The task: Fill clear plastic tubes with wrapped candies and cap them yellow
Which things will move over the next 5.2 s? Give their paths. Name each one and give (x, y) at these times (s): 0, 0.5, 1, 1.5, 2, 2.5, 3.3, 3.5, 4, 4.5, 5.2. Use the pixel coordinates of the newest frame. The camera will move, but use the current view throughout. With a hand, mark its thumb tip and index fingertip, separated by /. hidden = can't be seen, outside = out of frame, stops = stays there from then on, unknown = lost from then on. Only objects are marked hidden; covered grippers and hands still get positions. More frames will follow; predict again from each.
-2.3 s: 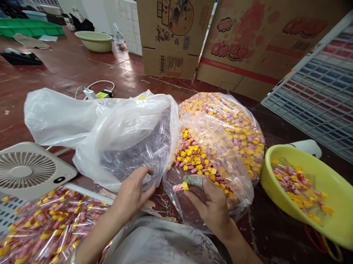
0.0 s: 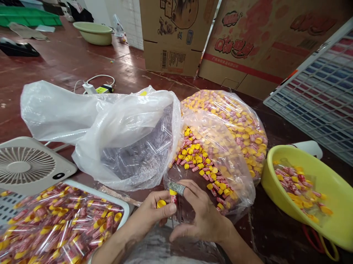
pink candy with yellow cap: (161, 205) (147, 209) hidden hidden hidden hidden hidden hidden hidden hidden hidden
pink candy with yellow cap: (173, 196) (160, 203) hidden hidden hidden hidden hidden hidden hidden hidden hidden
pink candy with yellow cap: hidden hidden hidden (205, 171) (175, 193) (156, 193) (125, 179) (146, 192) (159, 199) (156, 196) hidden
pink candy with yellow cap: hidden hidden hidden hidden hidden hidden (195, 180) (183, 186) (174, 189) (169, 190) hidden
clear plastic tube: hidden hidden hidden hidden hidden hidden hidden (165, 190) (170, 205) (168, 205) hidden
left hand: (179, 207)/(180, 210) (163, 212)/(161, 211) (89, 215)/(88, 216) (122, 166)/(129, 163) (179, 201)/(177, 204) (163, 199)/(166, 195) (140, 180)/(139, 176) (162, 191)/(164, 185) (176, 199)/(177, 200) (175, 196)/(171, 197) (112, 194)/(113, 192)
right hand: (166, 234)/(172, 194) (156, 237)/(167, 201) (211, 186)/(210, 175) (202, 172)/(206, 175) (173, 207)/(173, 194) (169, 217)/(175, 184) (200, 183)/(198, 183) (190, 189)/(191, 182) (163, 217)/(174, 186) (165, 205)/(167, 188) (178, 185)/(176, 187)

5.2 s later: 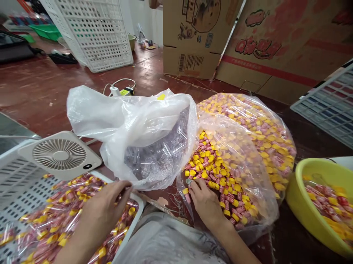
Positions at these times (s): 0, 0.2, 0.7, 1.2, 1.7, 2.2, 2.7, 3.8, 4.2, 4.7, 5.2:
pink candy with yellow cap: hidden hidden (194, 188) (186, 191) (148, 165) (161, 182) (173, 195) (163, 190) (172, 195) (158, 199) hidden
clear plastic tube: hidden hidden (177, 199) (184, 201) hidden hidden hidden hidden hidden hidden hidden
pink candy with yellow cap: hidden hidden hidden hidden hidden (195, 191) (185, 193) (173, 187) (182, 193) (167, 197) hidden
pink candy with yellow cap: hidden hidden hidden hidden hidden hidden hidden (204, 181) (190, 196) (174, 202) hidden
left hand: (131, 188)/(132, 186) (149, 170)/(144, 170) (175, 203)/(175, 197) unknown
right hand: (191, 188)/(190, 190) (193, 190)/(190, 191) (196, 188)/(196, 182) (191, 196)/(185, 188) (200, 195)/(201, 197) (195, 188)/(198, 193) (177, 217)/(185, 189) (206, 179)/(206, 185) (197, 190)/(200, 202) (171, 227)/(179, 198) (217, 197)/(211, 194)

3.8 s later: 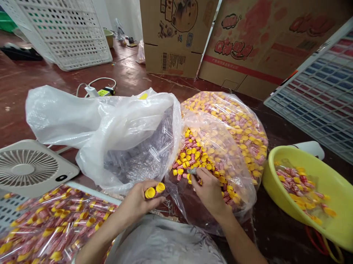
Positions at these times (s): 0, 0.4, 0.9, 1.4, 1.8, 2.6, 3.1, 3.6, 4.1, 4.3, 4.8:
pink candy with yellow cap: (149, 193) (158, 196) (144, 203) hidden hidden hidden hidden hidden hidden hidden hidden
pink candy with yellow cap: (160, 188) (168, 193) (154, 200) hidden hidden hidden hidden hidden hidden hidden hidden
pink candy with yellow cap: (190, 177) (176, 195) (162, 203) hidden hidden hidden hidden hidden hidden hidden hidden
pink candy with yellow cap: hidden hidden hidden hidden (191, 194) (175, 187) (144, 167) (148, 182) (143, 170) (154, 190) (163, 190)
pink candy with yellow cap: hidden hidden hidden hidden hidden hidden hidden hidden (182, 181) (182, 178) (173, 189)
left hand: (164, 195)/(162, 196) (177, 203)/(172, 206) (164, 211)/(156, 213) (97, 205)/(101, 204) (126, 167)/(129, 172) (177, 197)/(180, 191) (138, 171)/(145, 163) (145, 180)/(151, 172) (148, 173)/(146, 167) (166, 194)/(168, 187) (178, 193)/(177, 198)
right hand: (192, 175)/(193, 181) (182, 188)/(186, 199) (159, 229)/(166, 198) (204, 191)/(199, 189) (193, 196)/(192, 193) (166, 212)/(173, 183) (195, 183)/(197, 176) (182, 178)/(184, 179) (183, 180)/(186, 179) (185, 179)/(186, 173) (164, 213)/(172, 186)

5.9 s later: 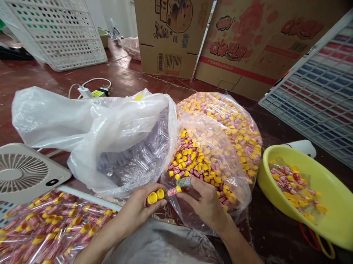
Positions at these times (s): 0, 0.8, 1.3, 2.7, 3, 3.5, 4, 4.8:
pink candy with yellow cap: (152, 198) (100, 220) hidden hidden hidden hidden hidden hidden
pink candy with yellow cap: (160, 194) (110, 211) hidden hidden hidden hidden hidden hidden
pink candy with yellow cap: (174, 191) (120, 211) hidden hidden hidden hidden hidden hidden
pink candy with yellow cap: hidden hidden hidden (175, 195) (172, 198) (162, 201) (153, 203) (151, 194)
pink candy with yellow cap: hidden hidden hidden hidden hidden (200, 193) (182, 195) (161, 192)
left hand: (168, 200)/(168, 196) (128, 215)/(130, 202) unknown
right hand: (179, 192)/(183, 192) (200, 207)/(201, 194) (196, 185)/(194, 183) (171, 213)/(178, 195) (167, 215)/(174, 193) (204, 197)/(204, 194) (192, 190)/(194, 198) (167, 214)/(172, 185)

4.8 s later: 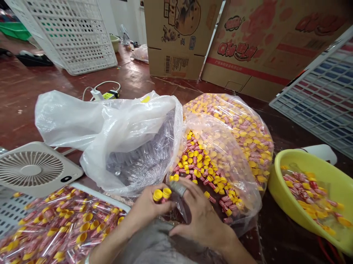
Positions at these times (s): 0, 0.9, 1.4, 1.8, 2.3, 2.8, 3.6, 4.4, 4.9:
pink candy with yellow cap: (157, 195) (156, 200) (128, 221) hidden hidden hidden hidden hidden hidden
pink candy with yellow cap: (167, 193) (165, 197) (139, 215) hidden hidden hidden hidden hidden hidden
pink candy with yellow cap: hidden (175, 196) (150, 215) hidden hidden hidden hidden hidden hidden
pink candy with yellow cap: hidden hidden hidden hidden hidden (186, 190) hidden (160, 208) (171, 203)
left hand: (174, 199)/(170, 196) (178, 208)/(172, 210) (158, 225)/(156, 219) unknown
right hand: (172, 216)/(178, 187) (176, 206)/(176, 190) (186, 224)/(191, 195) (209, 197)/(208, 192) (198, 184)/(196, 181) (191, 192)/(186, 181) (209, 193)/(211, 191) (194, 192)/(191, 202) (173, 212)/(180, 195)

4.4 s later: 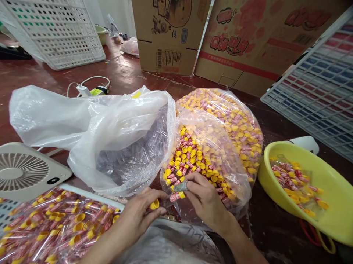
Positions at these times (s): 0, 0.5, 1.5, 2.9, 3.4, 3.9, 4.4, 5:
pink candy with yellow cap: (154, 205) (164, 199) (137, 177) hidden hidden hidden hidden hidden
pink candy with yellow cap: (177, 196) (176, 193) (146, 175) hidden hidden hidden hidden hidden
pink candy with yellow cap: hidden hidden hidden hidden (189, 186) (167, 187) (158, 182) (144, 178)
left hand: (165, 206)/(169, 201) (179, 204)/(176, 203) (152, 177)/(150, 172) (95, 201)/(97, 202) (145, 159)/(152, 156) (165, 193)/(167, 189) (165, 186)/(163, 186) (156, 181)/(157, 178)
right hand: (188, 187)/(185, 197) (167, 208)/(173, 190) (183, 184)/(182, 184) (206, 183)/(203, 181) (190, 186)/(193, 189) (168, 192)/(170, 181) (170, 203)/(173, 179) (181, 186)/(181, 185)

